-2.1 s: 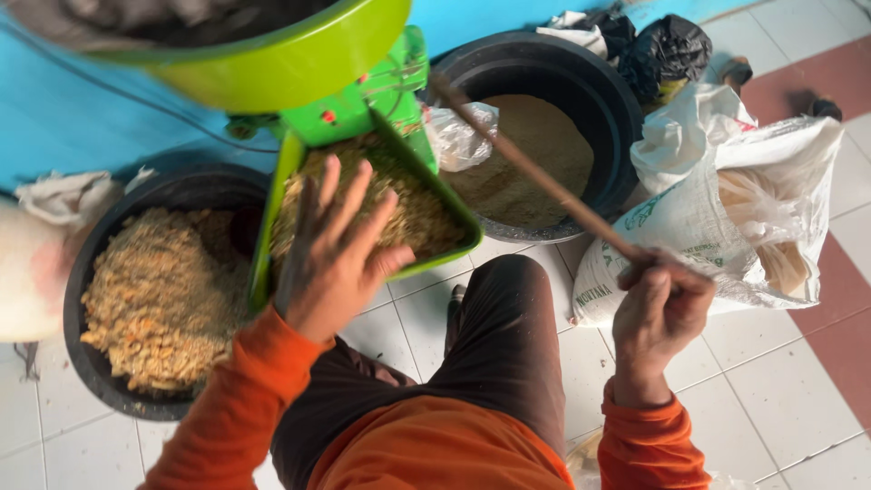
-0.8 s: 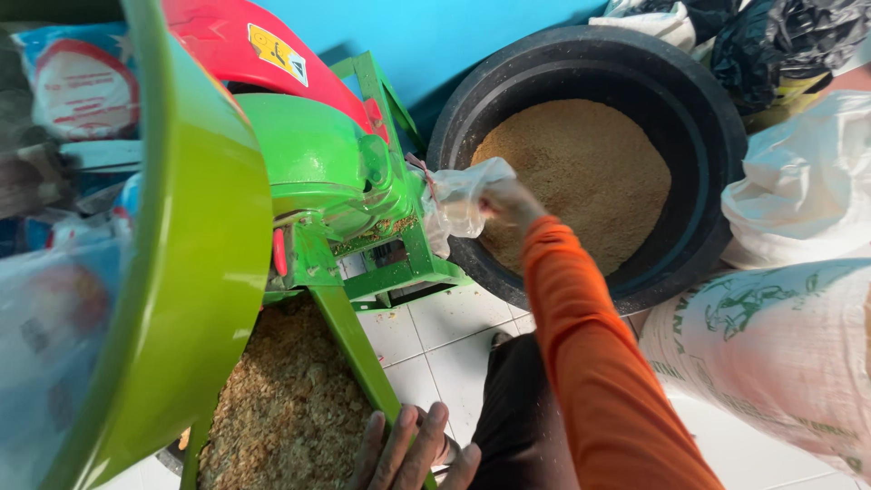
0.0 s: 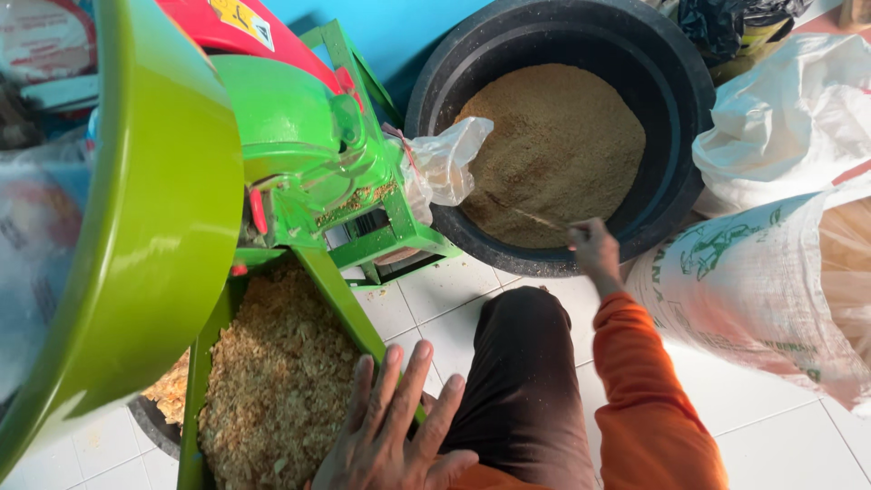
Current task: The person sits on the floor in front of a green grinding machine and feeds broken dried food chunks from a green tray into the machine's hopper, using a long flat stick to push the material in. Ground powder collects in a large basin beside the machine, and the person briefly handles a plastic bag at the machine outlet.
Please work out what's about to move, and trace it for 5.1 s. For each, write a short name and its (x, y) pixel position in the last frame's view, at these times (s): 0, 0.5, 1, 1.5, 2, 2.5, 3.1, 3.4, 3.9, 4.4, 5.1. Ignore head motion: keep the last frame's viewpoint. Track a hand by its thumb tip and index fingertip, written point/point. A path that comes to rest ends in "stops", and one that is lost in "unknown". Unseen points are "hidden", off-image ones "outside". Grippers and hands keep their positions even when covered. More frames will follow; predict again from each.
long flat wooden stick: (531, 216) (515, 225) (567, 265) (637, 318) outside outside outside outside outside outside outside
left hand: (474, 461)/(455, 377) (477, 488)/(455, 407) outside/(428, 462) outside/(223, 468) outside outside outside outside outside outside/(181, 483) (193, 489)/(197, 470)
right hand: (569, 220)/(572, 217) (540, 231)/(542, 229) (588, 289)/(588, 286) (798, 436)/(780, 436) outside outside outside outside outside outside outside

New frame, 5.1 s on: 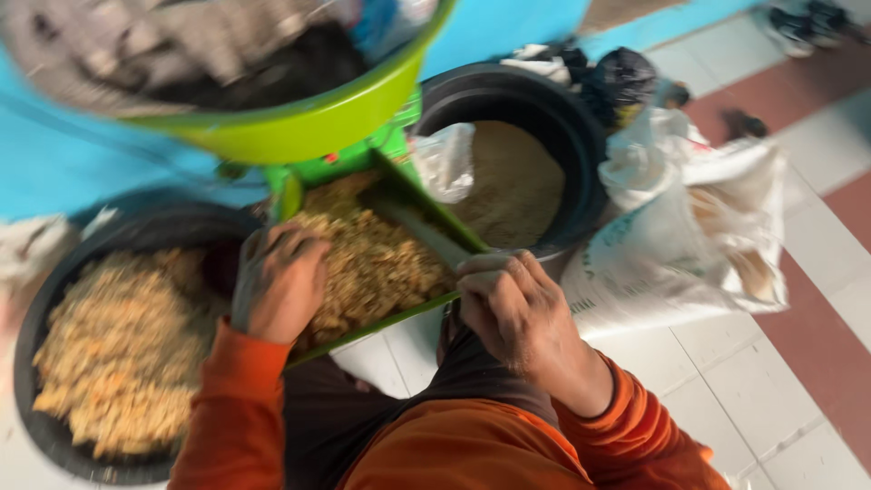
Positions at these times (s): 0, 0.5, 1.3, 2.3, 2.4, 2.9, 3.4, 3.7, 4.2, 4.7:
long flat wooden stick: (435, 241) (406, 225) (386, 225) (386, 233) (379, 226) (465, 261) (403, 245) (383, 235) (370, 240) (381, 233)
left hand: (319, 261)/(323, 248) (337, 247)/(318, 229) (333, 250)/(326, 243) (338, 254)/(333, 242) stops
right hand: (463, 285)/(464, 278) (440, 264)/(442, 258) (431, 266)/(432, 261) (424, 272)/(424, 264) (414, 264)/(413, 254) (521, 282)/(529, 259) (444, 284)/(447, 278) (420, 276)/(419, 269) (407, 275)/(406, 272) (419, 274)/(416, 266)

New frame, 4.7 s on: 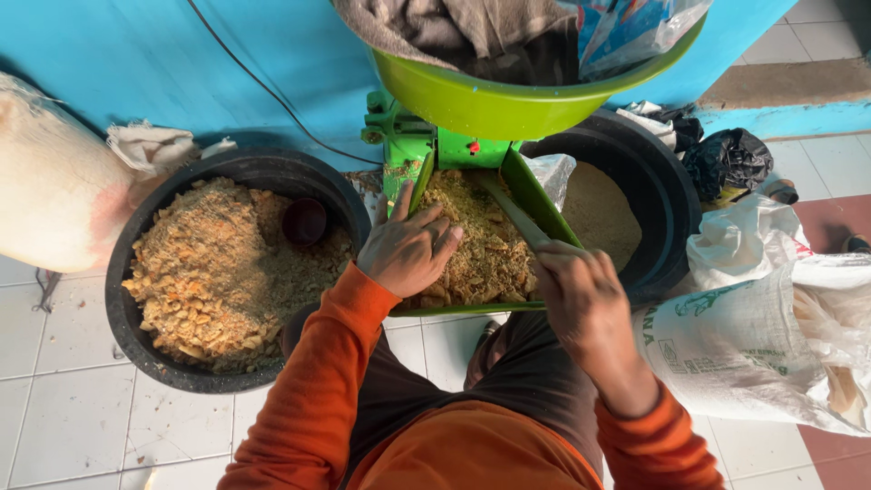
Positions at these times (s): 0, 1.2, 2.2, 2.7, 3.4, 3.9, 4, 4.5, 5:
long flat wooden stick: (521, 220) (499, 236) (566, 247) (512, 232) (538, 235) (506, 230) (512, 221) (629, 272) (539, 229)
left hand: (455, 235)/(443, 224) (450, 231)/(440, 231) (450, 234)/(440, 225) (451, 237)/(441, 225) (449, 236)/(442, 223) (448, 238)/(441, 228) (447, 241)/(438, 234) (453, 248)/(451, 226) (454, 252)/(447, 226)
right hand: (540, 269)/(547, 260) (517, 282)/(524, 274) (599, 288)/(617, 283) (526, 276)/(535, 268) (551, 270)/(558, 264) (533, 280)/(541, 274) (533, 268)/(540, 260) (681, 296)/(707, 276) (571, 271)/(584, 268)

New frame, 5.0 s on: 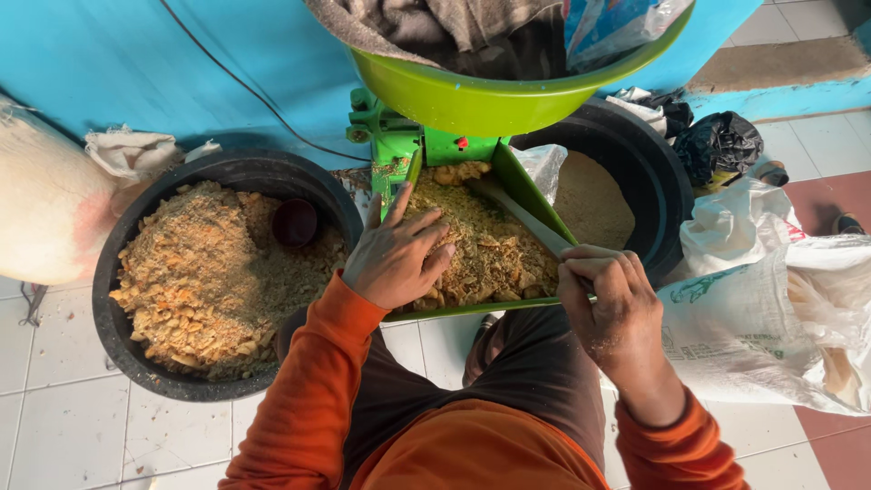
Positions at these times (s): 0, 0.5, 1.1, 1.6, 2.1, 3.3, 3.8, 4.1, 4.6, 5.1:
long flat wooden stick: (536, 227) (541, 244) (532, 236) (508, 221) (491, 224) (523, 224) (576, 263) (575, 252) (574, 249) (552, 251)
left hand: (448, 253)/(440, 225) (448, 254)/(442, 227) (448, 256)/(443, 231) (448, 256)/(440, 235) (453, 261)/(440, 233) (454, 262)/(443, 230) (448, 257)/(441, 233) (446, 256)/(443, 237) (444, 256)/(441, 244) (444, 259)/(438, 230)
right hand: (570, 269)/(584, 267) (559, 276)/(571, 277) (560, 275)/(568, 278) (521, 260)/(528, 253) (511, 274)/(516, 267) (543, 272)/(553, 263) (661, 313)/(679, 320) (658, 297)/(672, 301) (636, 284)/(655, 284) (593, 305)/(611, 294)

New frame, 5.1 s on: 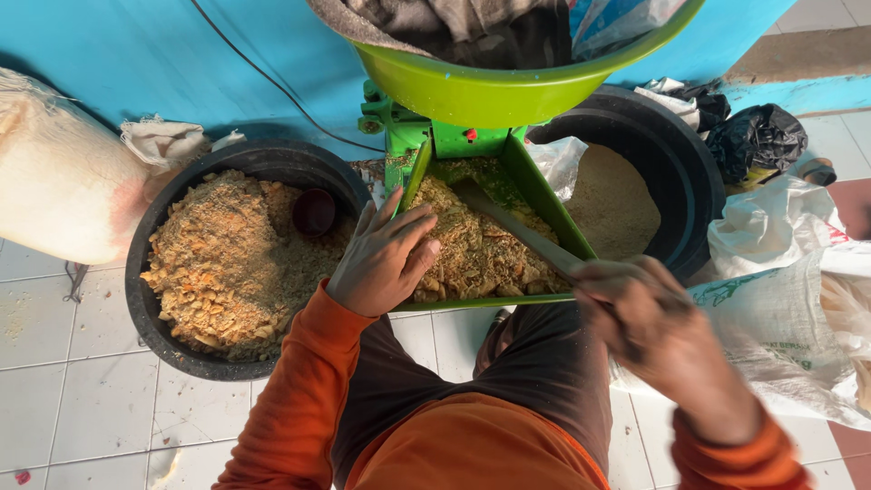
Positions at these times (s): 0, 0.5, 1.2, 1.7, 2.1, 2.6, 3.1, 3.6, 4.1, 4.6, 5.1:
long flat wooden stick: (539, 244) (625, 264) (623, 262) (601, 260) (536, 239) (523, 224) (513, 244) (549, 263) (525, 243) (579, 267) (573, 255)
left hand: (436, 249)/(433, 220) (429, 272)/(428, 255) (457, 279)/(460, 280) (459, 257)/(462, 251) (448, 253)/(454, 243) (440, 253)/(444, 250) (440, 255)/(441, 249) (438, 257)/(440, 252) stops
right hand: (579, 301)/(596, 289) (724, 335)/(748, 334) (688, 314)/(714, 321) (668, 315)/(696, 318) (571, 292)/(580, 284) (564, 289)/(539, 256) (582, 323)/(555, 282) (604, 345)/(570, 293) (583, 317)/(553, 275) (652, 345)/(645, 311) (634, 324)/(611, 284)

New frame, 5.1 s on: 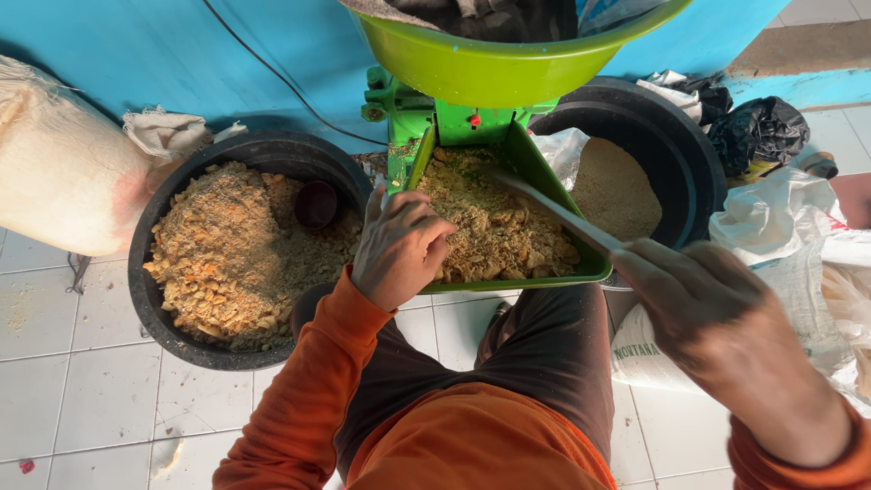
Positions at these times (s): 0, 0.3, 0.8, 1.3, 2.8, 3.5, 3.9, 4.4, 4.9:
long flat wooden stick: (578, 225) (524, 204) (564, 241) (512, 207) (567, 261) (566, 326) (592, 288) (710, 215) (585, 157)
left hand: (441, 238)/(447, 234) (440, 238)/(445, 233) (440, 240)/(444, 234) (440, 240)/(444, 235) (457, 244)/(438, 245) (458, 265)/(442, 263) (458, 270)/(448, 257) (637, 284)/(649, 214) (592, 250)/(586, 227)
right hand: (639, 293)/(617, 251) (580, 274)/(555, 234) (630, 318)/(600, 272) (571, 272)/(540, 236) (645, 311)/(650, 317) (647, 368)/(656, 378) (679, 358)/(690, 368) (758, 242)/(761, 247) (607, 147)/(596, 153)

